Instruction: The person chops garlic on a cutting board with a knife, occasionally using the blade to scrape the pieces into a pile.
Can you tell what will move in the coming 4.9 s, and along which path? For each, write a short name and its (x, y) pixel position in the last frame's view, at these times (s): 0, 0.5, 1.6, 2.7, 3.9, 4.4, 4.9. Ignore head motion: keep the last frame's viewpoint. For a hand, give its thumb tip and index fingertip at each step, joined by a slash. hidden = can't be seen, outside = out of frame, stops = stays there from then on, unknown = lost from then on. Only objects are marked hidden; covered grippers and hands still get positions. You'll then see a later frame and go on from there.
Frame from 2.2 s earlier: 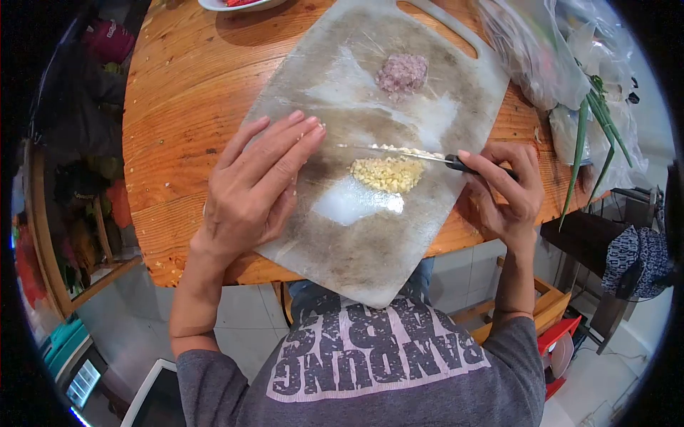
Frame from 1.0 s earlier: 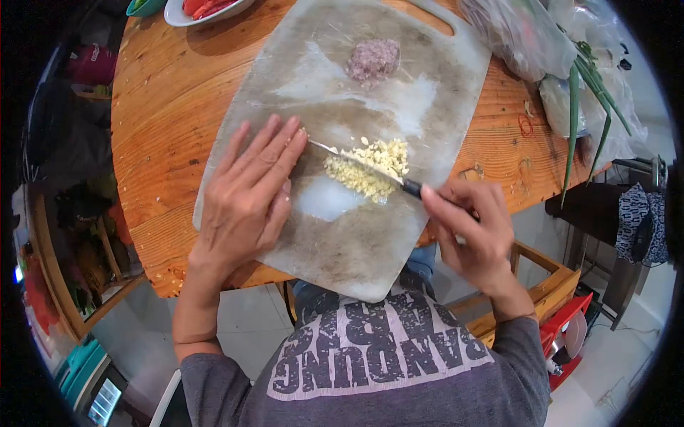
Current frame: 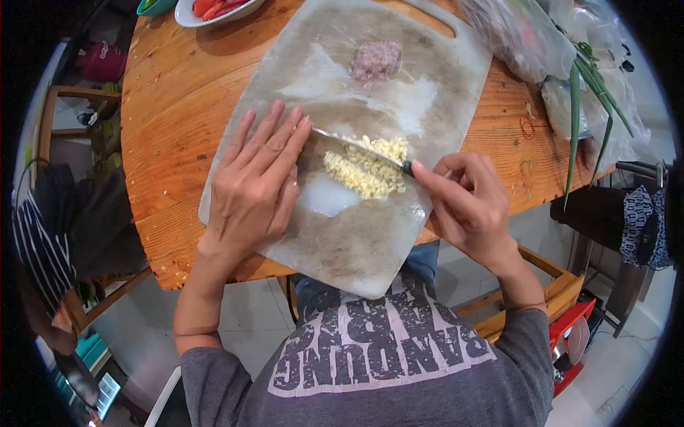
black-handled kitchen knife: (391, 161) (397, 143) (401, 139) (399, 157) (413, 121) (411, 128) (401, 169)
left hand: (281, 172)/(303, 119) (283, 169)/(311, 117) (284, 168)/(310, 119) (284, 173)/(311, 125) (303, 153)/(329, 106) (300, 159)/(331, 112) (287, 191)/(319, 148)
right hand: (435, 194)/(416, 166) (453, 176)/(432, 146) (456, 163)/(436, 133) (443, 178)/(422, 151) (459, 143)/(440, 118) (452, 156)/(440, 126) (443, 193)/(423, 165)

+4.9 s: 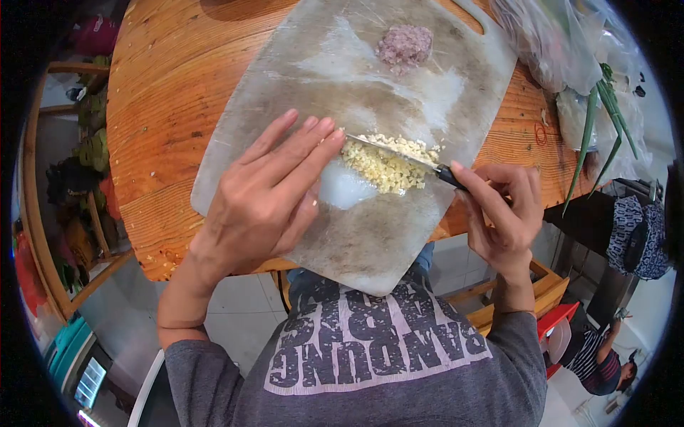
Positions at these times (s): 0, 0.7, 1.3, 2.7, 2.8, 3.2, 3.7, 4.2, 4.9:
black-handled kitchen knife: (422, 163) (414, 185) (414, 189) (437, 157) (431, 143) (436, 142) (441, 155) (430, 162) (422, 169)
left hand: (298, 180)/(339, 134) (304, 174)/(346, 132) (308, 170)/(349, 132) (311, 161)/(352, 123) (318, 161)/(359, 124) (319, 160)/(360, 123) (316, 158)/(354, 123) (316, 160)/(358, 125) (308, 157)/(352, 120)
right hand: (462, 193)/(450, 163) (447, 218)/(444, 193) (438, 230)/(439, 200) (469, 180)/(461, 155) (461, 172)/(458, 142) (469, 167)/(470, 140) (475, 183)/(473, 159) (462, 197)/(463, 174) (449, 206)/(444, 177)

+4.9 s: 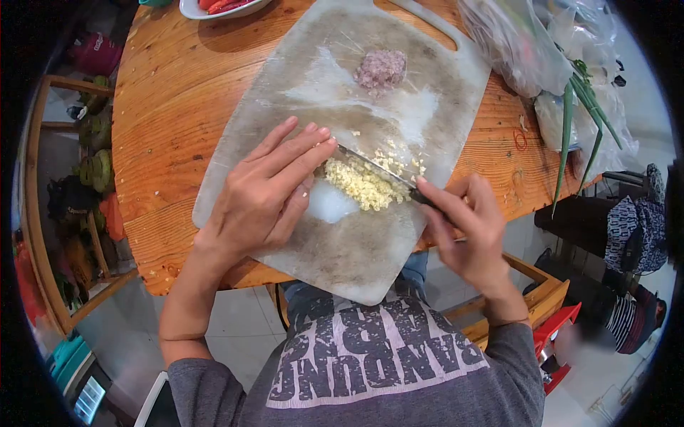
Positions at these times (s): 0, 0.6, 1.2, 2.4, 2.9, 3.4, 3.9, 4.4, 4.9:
black-handled kitchen knife: (402, 183) (406, 179) (447, 183) (441, 133) (398, 167) (373, 211) (411, 124) (386, 138) (390, 211)
left hand: (297, 176)/(334, 141) (287, 155)/(325, 107) (248, 141)/(272, 91) (260, 159)/(288, 109) (266, 168)/(292, 116) (262, 166)/(291, 117) (248, 156)/(270, 105) (251, 157)/(274, 108) (252, 159)/(275, 111)
right hand: (430, 215)/(421, 187) (432, 203)/(426, 175) (482, 165)/(467, 153) (466, 163)/(466, 136) (432, 195)/(427, 166) (406, 234)/(401, 209) (452, 136)/(438, 115) (429, 130)/(409, 115) (432, 230)/(424, 203)

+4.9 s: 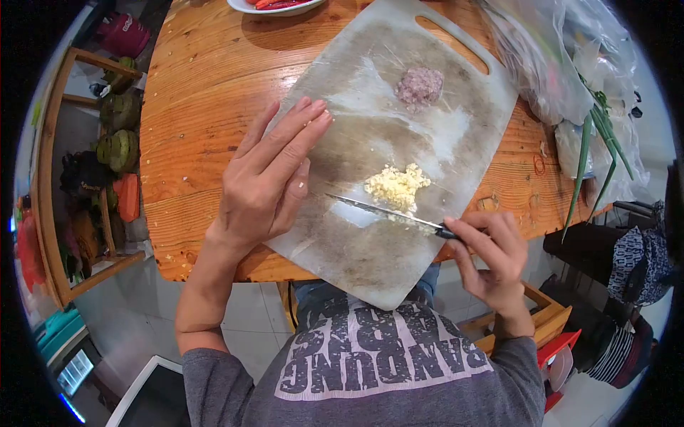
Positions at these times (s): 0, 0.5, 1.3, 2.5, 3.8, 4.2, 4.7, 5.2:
black-handled kitchen knife: (417, 221) (424, 206) (426, 187) (409, 198) (422, 183) (424, 175) (424, 178) (428, 165)
left hand: (294, 157)/(324, 114) (290, 158)/(324, 114) (301, 173)/(338, 130) (307, 198)/(346, 158) (318, 195)/(352, 153) (316, 188)/(353, 150) (315, 182)/(350, 142) (321, 158)/(358, 115)
right hand: (454, 243)/(450, 217) (461, 229)/(460, 206) (462, 212)/(456, 186) (446, 230)/(449, 200) (462, 216)/(460, 185) (463, 201)/(462, 173) (466, 205)/(463, 178) (461, 201)/(464, 169)

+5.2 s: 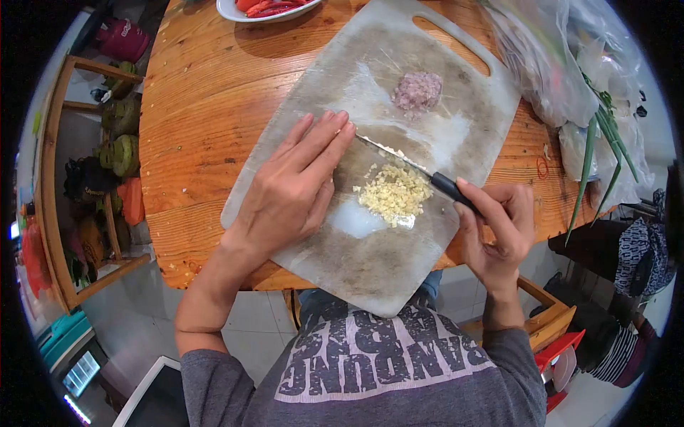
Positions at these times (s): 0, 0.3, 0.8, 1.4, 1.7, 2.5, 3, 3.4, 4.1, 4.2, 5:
black-handled kitchen knife: (426, 174) (417, 189) (419, 184) (418, 200) (428, 196) (423, 201) (436, 190) (426, 211) (411, 216) (425, 214) (415, 211)
left hand: (317, 169)/(353, 125) (314, 176)/(357, 130) (312, 177)/(361, 132) (312, 179)/(359, 139) (317, 176)/(365, 136) (320, 174)/(368, 134) (328, 187)/(372, 145) (321, 202)/(367, 161) (312, 204)/(354, 162) (314, 200)/(356, 158) (309, 198)/(352, 157)
right hand: (460, 210)/(462, 180) (444, 223)/(447, 199) (450, 220)/(448, 195) (448, 246)/(448, 221) (459, 232)/(462, 210) (445, 241)/(447, 218) (466, 220)/(467, 193) (463, 248)/(458, 220) (439, 252)/(437, 232) (451, 246)/(452, 225) (448, 252)/(438, 219)

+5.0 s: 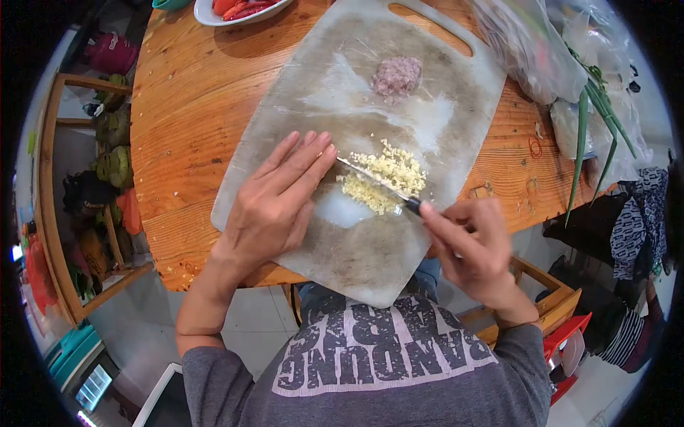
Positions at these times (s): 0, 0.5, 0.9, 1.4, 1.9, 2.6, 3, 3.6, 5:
black-handled kitchen knife: (401, 196) (407, 192) (402, 195) (406, 188) (418, 174) (434, 207) (430, 181) (422, 146) (421, 199)
pile of chopped garlic: (384, 180) (384, 180) (384, 180) (384, 180) (384, 180) (387, 178) (386, 168) (385, 171) (405, 159)
left hand: (293, 191)/(331, 146) (293, 193)/(332, 147) (292, 196)/(330, 152) (292, 195)/(331, 149) (298, 193)/(336, 148) (278, 177)/(307, 132) (264, 173)/(299, 125) (239, 160)/(260, 100) (279, 167)/(314, 116)
right hand: (439, 237)/(423, 203) (444, 216)/(431, 193) (437, 222)/(424, 200) (445, 217)/(432, 195) (452, 199)/(439, 173) (472, 220)/(466, 196) (474, 193)/(466, 171) (471, 146)/(456, 124) (450, 231)/(453, 210)

